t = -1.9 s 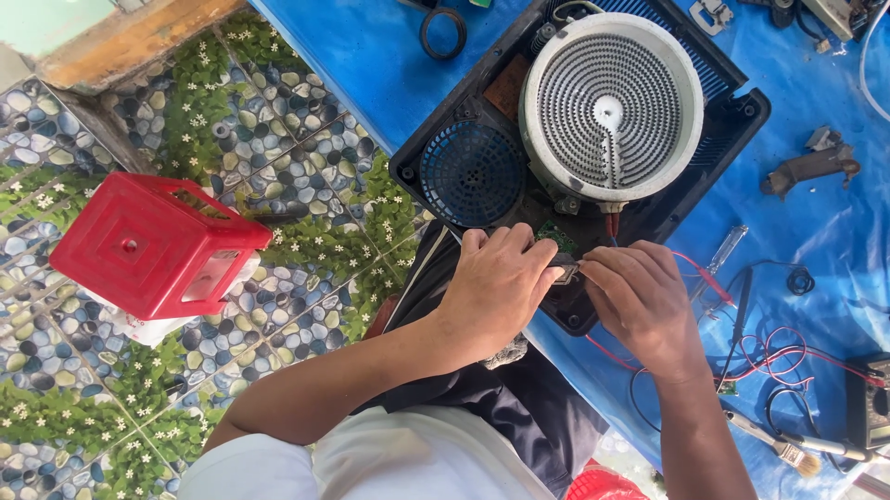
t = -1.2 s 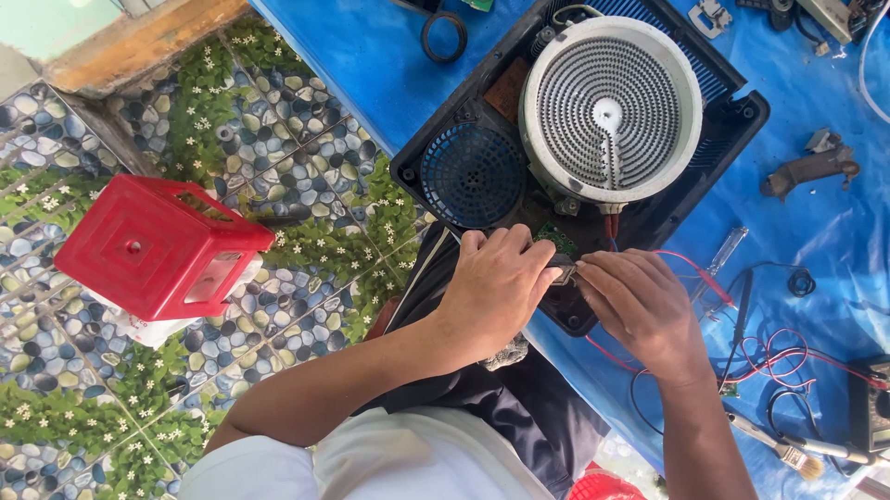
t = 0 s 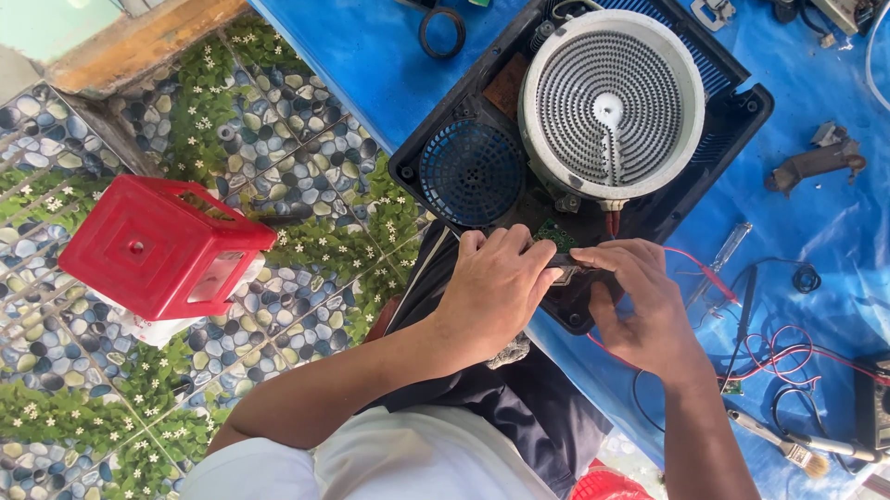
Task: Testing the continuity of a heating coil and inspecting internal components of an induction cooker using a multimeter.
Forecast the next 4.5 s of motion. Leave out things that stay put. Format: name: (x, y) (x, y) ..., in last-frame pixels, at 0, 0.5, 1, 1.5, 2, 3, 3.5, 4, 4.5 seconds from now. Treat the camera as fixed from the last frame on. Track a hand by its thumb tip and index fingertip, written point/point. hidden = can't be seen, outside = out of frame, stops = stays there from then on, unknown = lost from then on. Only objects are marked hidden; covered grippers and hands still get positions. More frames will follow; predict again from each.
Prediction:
right hand: (601, 282)/(581, 257) (596, 291)/(575, 253) (580, 289)/(581, 266) (575, 279)/(577, 266) (568, 288)/(579, 277) (589, 261)/(588, 258) (583, 256)/(579, 252) (580, 251)/(575, 247) (577, 247)/(583, 242)

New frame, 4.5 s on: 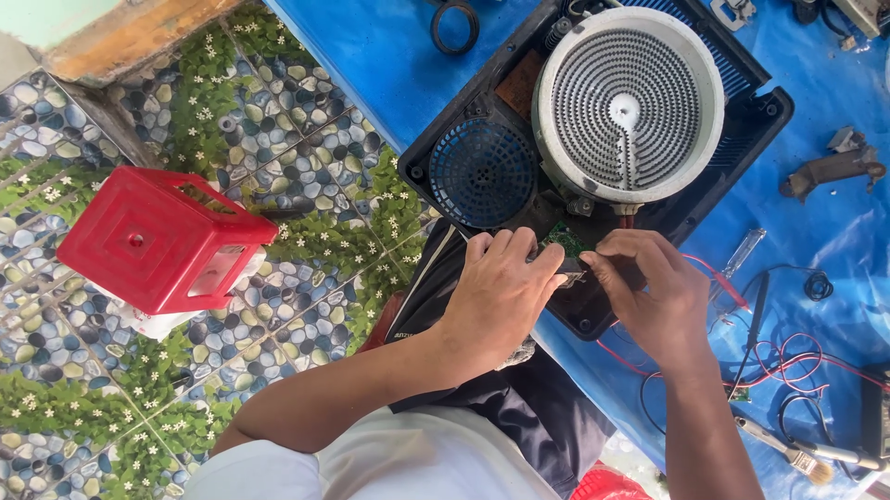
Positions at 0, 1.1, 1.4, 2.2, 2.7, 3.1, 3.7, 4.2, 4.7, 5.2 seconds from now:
small dark rectangular component with wire leads: (569, 269) (567, 270) (569, 268) (567, 268) (563, 267) (562, 270) (558, 273) (541, 261) stops
left hand: (559, 273)/(553, 261) (558, 273)/(552, 263) (557, 272)/(552, 260) (558, 271)/(552, 258) (554, 270)/(548, 259) (551, 271)/(547, 260) (537, 272)/(561, 244) (527, 234)/(520, 198) (413, 214)/(403, 205) (410, 265)/(397, 261)
right hand: (591, 253)/(598, 248) (590, 279)/(582, 273) (602, 276)/(586, 260) (594, 271)/(591, 267) (586, 272)/(586, 269) (580, 279)/(575, 271) (569, 289)/(574, 285) (571, 290)/(573, 281) (569, 287)/(570, 273) (559, 289)/(562, 259)

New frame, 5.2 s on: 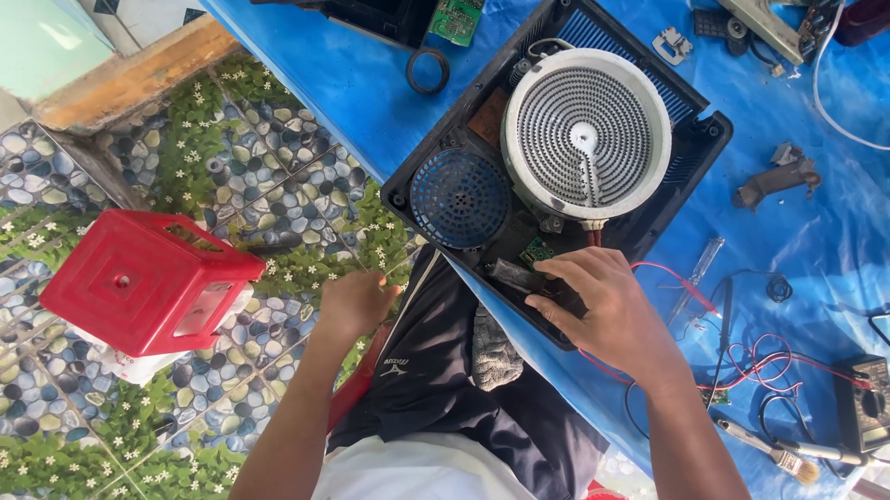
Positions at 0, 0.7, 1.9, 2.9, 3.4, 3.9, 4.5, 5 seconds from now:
left hand: (395, 290)/(383, 287) (416, 313)/(410, 302) (417, 313)/(409, 303) (415, 312)/(410, 305) (409, 313)/(412, 312) (431, 310)/(416, 285) (460, 294)/(426, 265) (469, 267)/(447, 246)
right hand: (534, 301)/(535, 272) (532, 298)/(536, 281) (562, 261)/(556, 252) (561, 268)/(556, 253) (567, 262)/(564, 239) (659, 330)/(666, 296) (636, 369)/(643, 346) (646, 394)/(652, 373)

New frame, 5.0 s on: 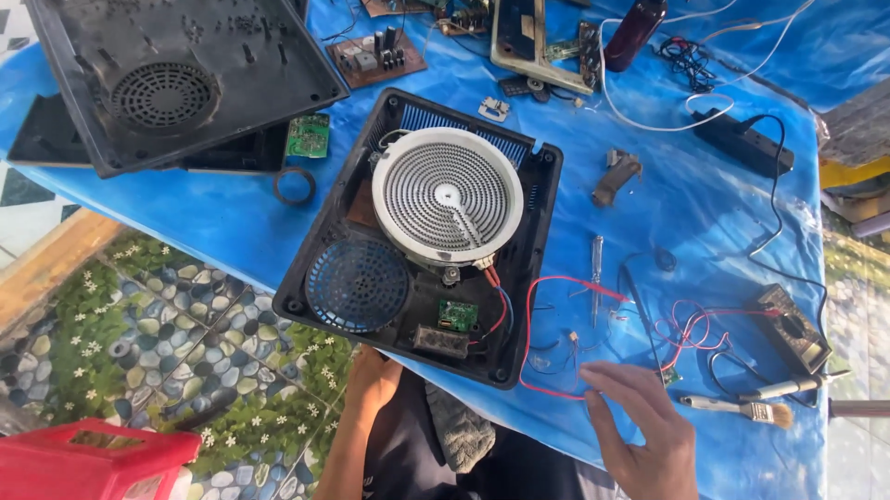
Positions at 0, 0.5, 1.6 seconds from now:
right hand: (586, 398)/(580, 375) (482, 350)/(477, 339) (466, 343)/(481, 345)

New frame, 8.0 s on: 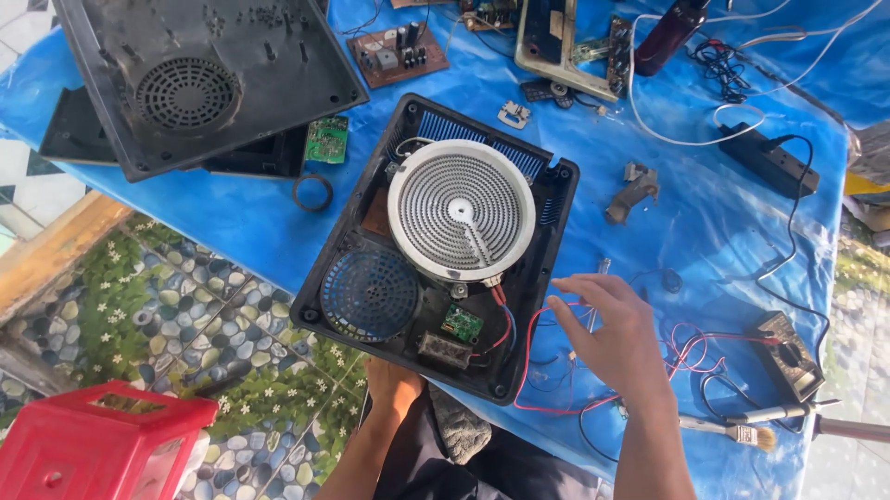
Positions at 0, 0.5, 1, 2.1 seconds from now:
right hand: (554, 300)/(549, 281) (525, 285)/(520, 257) (518, 290)/(513, 259) (511, 299)/(501, 270)

